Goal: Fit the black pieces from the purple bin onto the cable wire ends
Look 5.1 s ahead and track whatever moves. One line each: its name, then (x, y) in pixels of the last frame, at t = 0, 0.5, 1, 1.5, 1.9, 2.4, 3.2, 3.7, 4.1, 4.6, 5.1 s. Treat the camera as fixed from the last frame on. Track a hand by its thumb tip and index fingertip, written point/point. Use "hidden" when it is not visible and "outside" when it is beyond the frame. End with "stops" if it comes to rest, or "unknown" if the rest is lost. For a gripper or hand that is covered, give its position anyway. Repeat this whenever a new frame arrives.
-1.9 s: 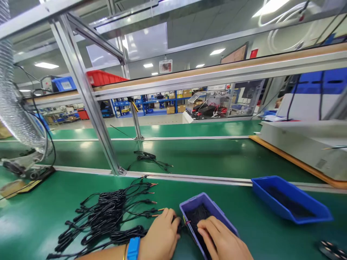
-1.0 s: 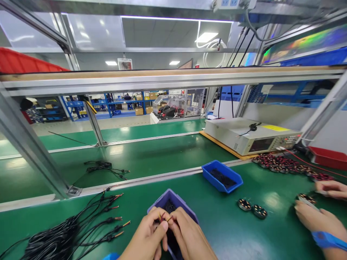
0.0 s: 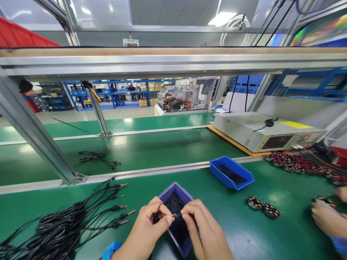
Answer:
black cable with stripped wire ends: (159, 217) (157, 216) (159, 219) (159, 219) (160, 223) (158, 219) (167, 233) (164, 228) (163, 231) stops
left hand: (174, 212)/(169, 223) (173, 210)/(169, 218) (178, 219)/(174, 226) (177, 214)/(173, 223) (179, 219)/(173, 229) (175, 212)/(171, 220) (173, 210)/(177, 221) (175, 212)/(170, 222) stops
right hand: (188, 211)/(182, 219) (184, 210)/(179, 213) (184, 213)/(179, 213) (182, 210)/(182, 209) (182, 216)/(181, 218) (179, 215)/(173, 217) (170, 210)/(175, 227) (179, 212)/(172, 221) (185, 209)/(180, 215) (184, 210)/(179, 216) (181, 212)/(174, 215)

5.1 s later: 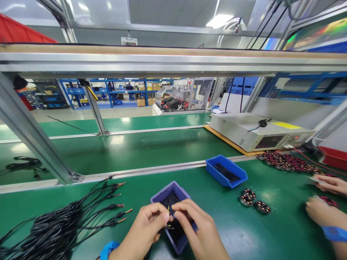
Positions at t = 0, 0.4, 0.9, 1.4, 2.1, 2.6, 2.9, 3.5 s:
black cable with stripped wire ends: (162, 228) (161, 233) (161, 232) (163, 234) (165, 244) (164, 246) (163, 235) (165, 230)
left hand: (172, 208)/(167, 221) (174, 215)/(168, 224) (173, 215)/(168, 223) (174, 214)/(170, 225) (178, 223)/(172, 237) (177, 221)/(172, 237) (174, 213)/(169, 227) (171, 213)/(162, 213)
right hand: (178, 209)/(172, 212) (181, 213)/(176, 212) (182, 211)/(177, 210) (177, 211)/(172, 214) (176, 212)/(175, 210) (175, 213)/(175, 211) (174, 217)/(170, 216) (173, 216)/(167, 218)

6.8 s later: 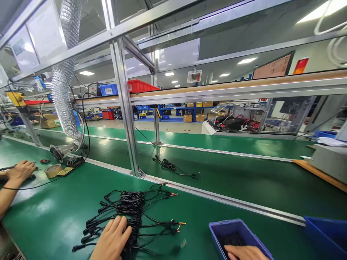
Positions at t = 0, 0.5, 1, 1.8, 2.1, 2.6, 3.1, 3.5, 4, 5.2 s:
black cable with stripped wire ends: hidden hidden hidden (219, 244) (219, 245) (220, 244) (220, 244) (223, 246) (225, 248) (228, 253)

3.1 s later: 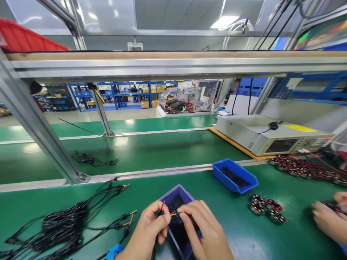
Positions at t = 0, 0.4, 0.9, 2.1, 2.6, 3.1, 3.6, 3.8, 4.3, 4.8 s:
black cable with stripped wire ends: (158, 220) (160, 221) (161, 223) (163, 226) (162, 225) (164, 225) (164, 234) (168, 235) stops
left hand: (172, 209)/(168, 218) (174, 209)/(170, 219) (175, 210)/(170, 221) (177, 217)/(173, 221) (178, 216)/(173, 220) (177, 220)/(173, 216) (174, 209)/(172, 217) (177, 213)/(174, 223) (176, 211)/(171, 220) (177, 211)/(171, 220)
right hand: (185, 211)/(179, 216) (184, 211)/(177, 216) (182, 210)/(178, 218) (181, 211)/(177, 215) (181, 212)/(175, 218) (180, 217)/(177, 225) (174, 217)/(178, 231) (179, 214)/(179, 227) (183, 208)/(179, 216) (185, 211)/(179, 218)

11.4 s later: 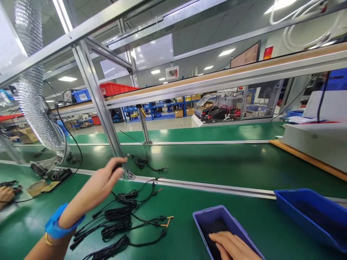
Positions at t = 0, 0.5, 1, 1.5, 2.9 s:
black cable with stripped wire ends: (117, 167) (207, 235) (197, 228) (198, 229) (198, 232)
left hand: (122, 169)/(124, 167) (223, 236)/(218, 248) (217, 229)/(211, 239) (216, 230)/(211, 240) (218, 235)/(211, 246)

